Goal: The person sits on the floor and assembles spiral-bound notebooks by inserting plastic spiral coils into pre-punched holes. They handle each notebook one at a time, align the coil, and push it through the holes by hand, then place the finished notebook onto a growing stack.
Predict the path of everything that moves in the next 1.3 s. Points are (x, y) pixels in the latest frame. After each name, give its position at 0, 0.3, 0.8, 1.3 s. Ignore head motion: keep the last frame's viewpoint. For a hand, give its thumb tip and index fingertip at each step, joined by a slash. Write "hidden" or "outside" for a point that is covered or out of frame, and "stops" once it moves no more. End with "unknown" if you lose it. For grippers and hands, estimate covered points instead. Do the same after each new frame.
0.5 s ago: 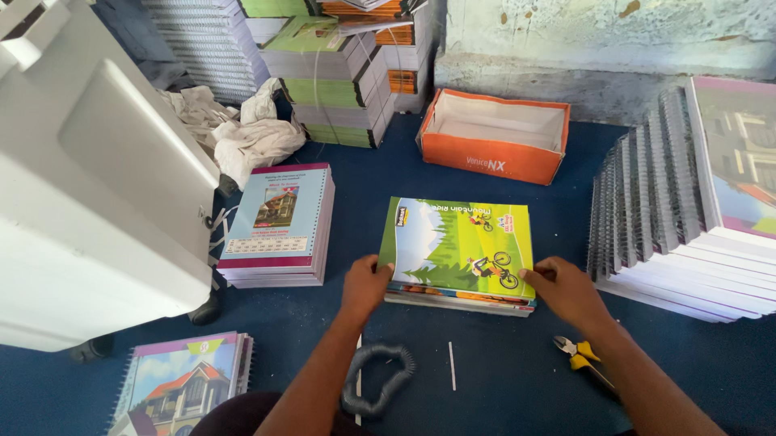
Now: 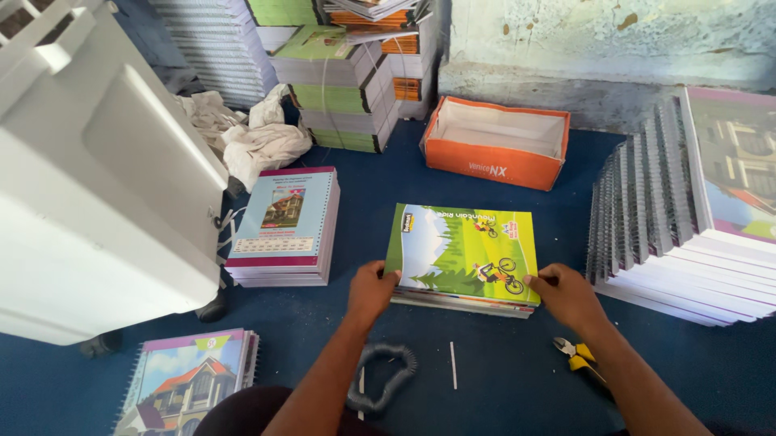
right hand: (526, 279)/(538, 284) (524, 279)/(539, 254) (494, 287)/(499, 272) (508, 283)/(517, 254)

